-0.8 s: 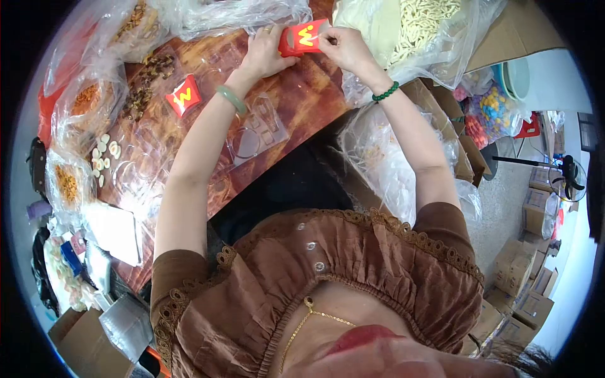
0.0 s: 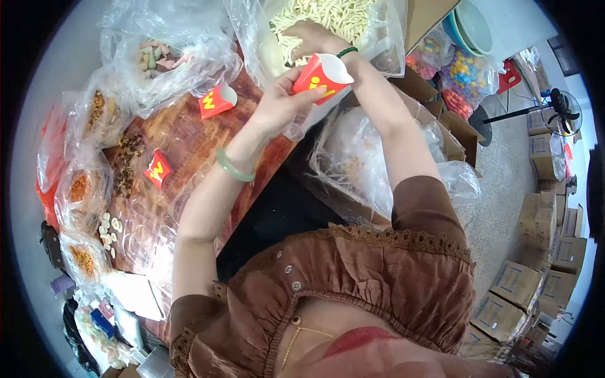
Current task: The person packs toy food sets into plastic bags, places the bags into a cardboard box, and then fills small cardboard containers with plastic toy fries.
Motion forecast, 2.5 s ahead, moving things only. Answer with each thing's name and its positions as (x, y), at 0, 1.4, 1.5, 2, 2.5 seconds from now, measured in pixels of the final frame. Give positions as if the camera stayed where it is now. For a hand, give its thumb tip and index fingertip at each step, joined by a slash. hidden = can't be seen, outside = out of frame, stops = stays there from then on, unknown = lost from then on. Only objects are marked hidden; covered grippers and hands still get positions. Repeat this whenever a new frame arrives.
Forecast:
red fry carton with yellow logo: (321, 77) (299, 60) (299, 58) (300, 64) (294, 63)
bunch of pale yellow toy fries: hidden (298, 41) (297, 42) (304, 52) (297, 48)
left hand: (319, 90)/(319, 73) (302, 62)/(295, 53) (302, 61)/(296, 52) (302, 65)/(297, 55) (294, 63)/(291, 51)
right hand: (293, 51)/(286, 31) (307, 39)/(303, 30) (304, 42)/(300, 33) (304, 51)/(300, 53) (310, 33)/(318, 38)

